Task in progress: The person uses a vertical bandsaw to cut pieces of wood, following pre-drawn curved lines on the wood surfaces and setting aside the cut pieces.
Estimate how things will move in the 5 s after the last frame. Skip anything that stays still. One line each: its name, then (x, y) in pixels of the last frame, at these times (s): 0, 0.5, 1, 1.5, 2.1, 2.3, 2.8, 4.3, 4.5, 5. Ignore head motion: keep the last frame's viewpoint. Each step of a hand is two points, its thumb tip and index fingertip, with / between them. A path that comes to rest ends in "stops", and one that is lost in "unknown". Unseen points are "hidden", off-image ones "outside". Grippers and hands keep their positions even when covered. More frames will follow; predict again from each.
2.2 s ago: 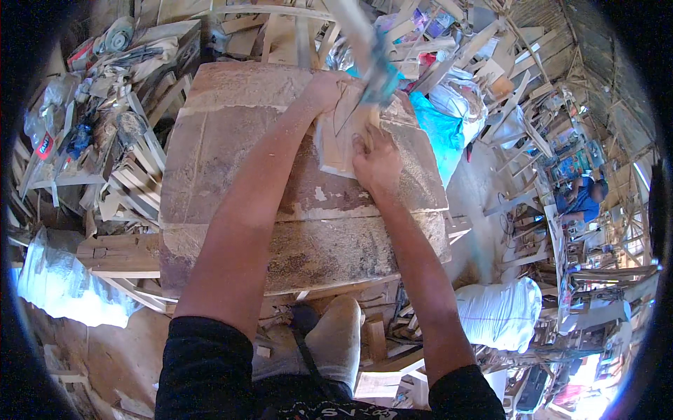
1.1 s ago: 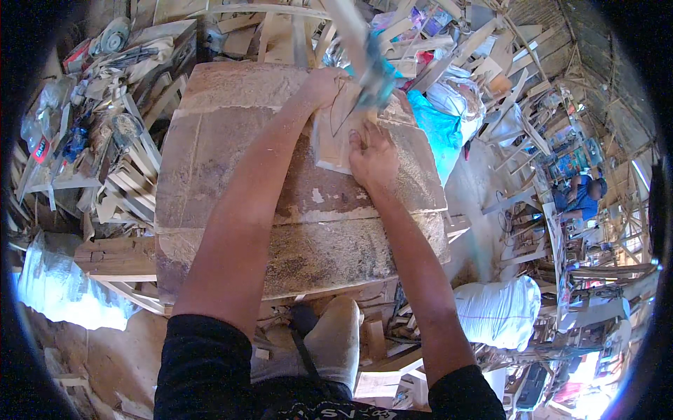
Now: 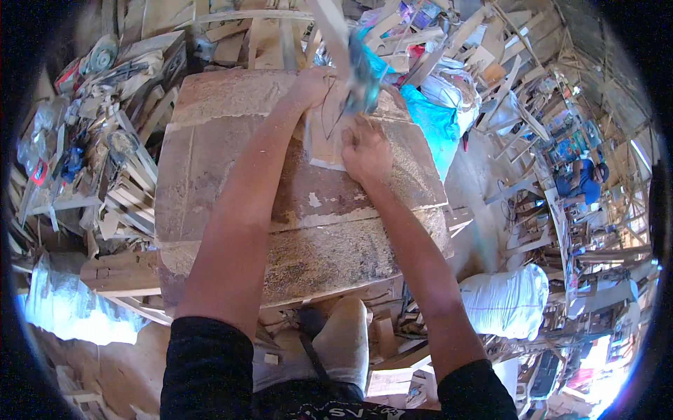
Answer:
narrow curved wood piece: (321, 118) (300, 121) (297, 123) (302, 129) (318, 122) (321, 121) (317, 118) (312, 110) (318, 113) (244, 123)
wide wood board with curved edge: (339, 128) (329, 112) (328, 112) (328, 128) (340, 130) (342, 127) (337, 122) (343, 110) (355, 120) (353, 121)
left hand: (332, 82)/(333, 77) (354, 89)/(355, 84) (342, 88)/(342, 81) (305, 94)/(304, 82) (323, 89)/(322, 77) (327, 89)/(327, 77) (325, 84)/(326, 76) (324, 80)/(319, 69) (333, 95)/(326, 79) (255, 136)/(259, 104)
right hand: (346, 135)/(354, 121) (331, 133)/(338, 135) (326, 132)/(335, 116) (321, 130)/(326, 124) (337, 123)/(350, 109) (342, 122)/(353, 107) (339, 122)/(351, 108) (334, 108)/(343, 104) (355, 118)/(358, 106) (331, 131)/(354, 110)

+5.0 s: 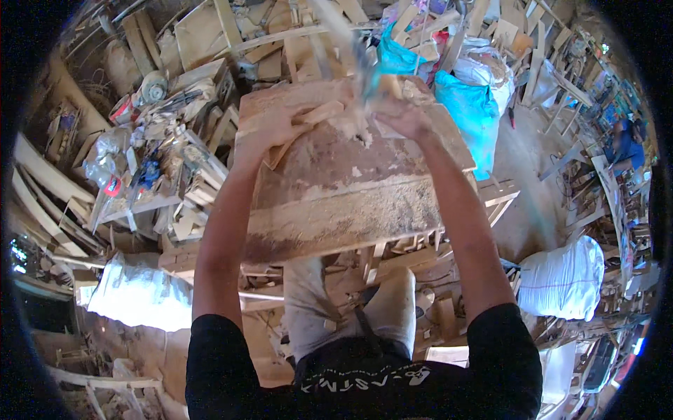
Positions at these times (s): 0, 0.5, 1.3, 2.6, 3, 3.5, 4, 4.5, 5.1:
narrow curved wood piece: (303, 122) (301, 166) (321, 149) (324, 139) stops
wide wood board with curved edge: (390, 110) (443, 140) (435, 142) stops
left hand: (313, 130)/(312, 106) (269, 184)/(266, 167) (295, 162)/(288, 148) (299, 149)/(294, 134) (298, 149)/(293, 135) (300, 148)/(292, 135) (297, 149)/(291, 136) (304, 147)/(294, 136) (297, 149)/(288, 136)
right hand: (373, 120)/(391, 101) (444, 163)/(457, 146) (312, 134)/(314, 119) (312, 120)/(320, 104) (311, 124)/(319, 107) stops

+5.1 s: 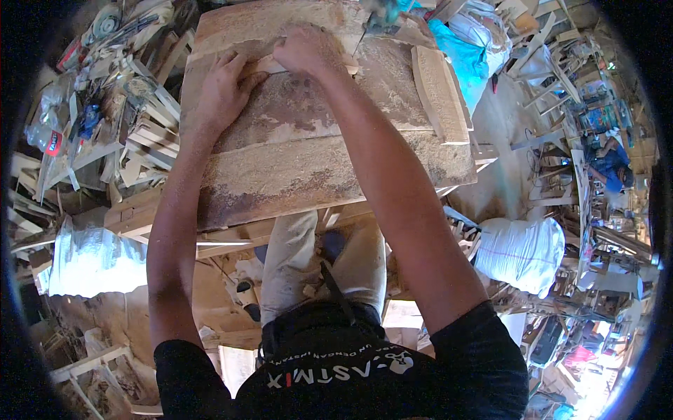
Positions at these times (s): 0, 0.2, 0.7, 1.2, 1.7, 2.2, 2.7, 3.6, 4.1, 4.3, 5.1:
narrow curved wood piece: (292, 63) (290, 65) (294, 63) (298, 62) (296, 57) (251, 50) (298, 58) (296, 55) (266, 57) (235, 37) (301, 109)
left hand: (259, 76)/(249, 60) (260, 76)/(250, 59) (262, 75)/(255, 57) (264, 73)/(261, 55) (252, 72)/(256, 49) (203, 73)/(199, 55) (256, 72)/(250, 56) (254, 70)/(251, 54) (247, 68)/(239, 58) (214, 67)/(210, 54) (268, 123)/(269, 100)
right hand: (280, 43)/(288, 31) (278, 42)/(288, 31) (273, 46)/(285, 31) (281, 42)/(289, 30) (271, 57)/(280, 41) (219, 57)/(223, 49) (261, 49)/(274, 30) (278, 46)/(283, 35) (262, 54)/(277, 23) (264, 105)/(265, 63) (307, 100)/(304, 81)

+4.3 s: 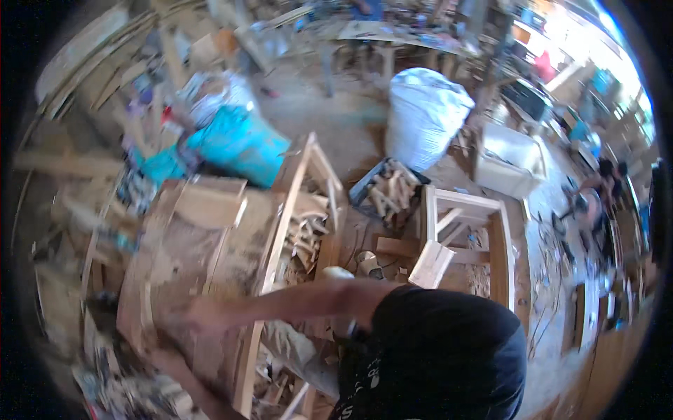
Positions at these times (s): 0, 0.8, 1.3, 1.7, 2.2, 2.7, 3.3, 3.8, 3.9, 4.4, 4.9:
narrow curved wood piece: (147, 313) (198, 309) (182, 303) (180, 298) (180, 297) (180, 292) stops
left hand: (160, 335)/(151, 332) (200, 329)/(188, 321) (184, 321)/(170, 317) (178, 316)/(166, 313) (175, 314)/(164, 311) (175, 309)/(164, 308) stops
right hand: (186, 327)/(160, 317) (191, 305)/(180, 300) (173, 312)/(163, 295) (167, 297)/(158, 284) (167, 306)/(156, 282) (167, 294)/(158, 279) (165, 292)/(155, 277) stops

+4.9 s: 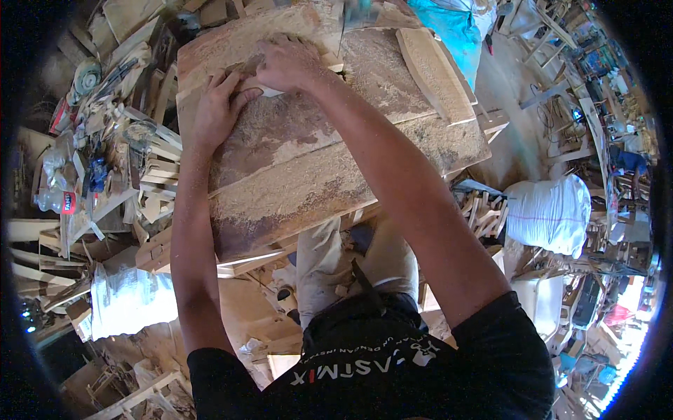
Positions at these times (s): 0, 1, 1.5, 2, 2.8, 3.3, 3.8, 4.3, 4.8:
narrow curved wood piece: (284, 78) (279, 78) (278, 75) (272, 74) (266, 104) (278, 170) (321, 177) (412, 246) (490, 242)
left hand: (256, 92)/(245, 72) (259, 93)/(246, 73) (256, 93)/(240, 80) (253, 93)/(240, 77) (251, 125)/(220, 107) (240, 182)/(207, 150) (263, 199)/(236, 161) (384, 231)/(386, 196) (277, 187)/(264, 154)
right hand: (262, 67)/(263, 38) (261, 72)/(263, 39) (254, 74)/(253, 42) (255, 78)/(253, 48) (441, 243)/(440, 229) (446, 258)/(445, 247) (434, 251)/(432, 239) (444, 267)/(433, 254) (490, 260)/(483, 257)

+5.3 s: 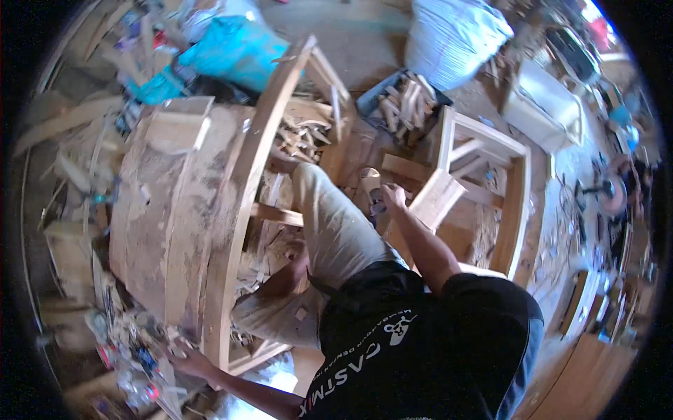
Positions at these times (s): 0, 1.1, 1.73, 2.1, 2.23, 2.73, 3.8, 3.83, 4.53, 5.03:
wide wood board with curved edge: (177, 131) (177, 131) (177, 131) (177, 131) (177, 131) (173, 153) (180, 237) (179, 238) (174, 237) (173, 233)
left hand: (174, 360)/(161, 363) (182, 344)/(177, 341) (177, 341)/(176, 338) (180, 344)/(185, 338) (181, 342)/(186, 337) (182, 344)/(182, 341) (136, 236)/(122, 236) (137, 230)/(122, 231) (137, 217)/(123, 216) (136, 211)/(123, 206)
right hand: (366, 191)/(367, 192) (161, 206)/(149, 204) (267, 70)/(264, 63) (207, 155)/(198, 129) (199, 167)/(196, 127) (198, 154)/(201, 145) (213, 259)/(188, 232) (211, 261)/(184, 233) (198, 264)/(162, 236) (192, 264)/(157, 234)

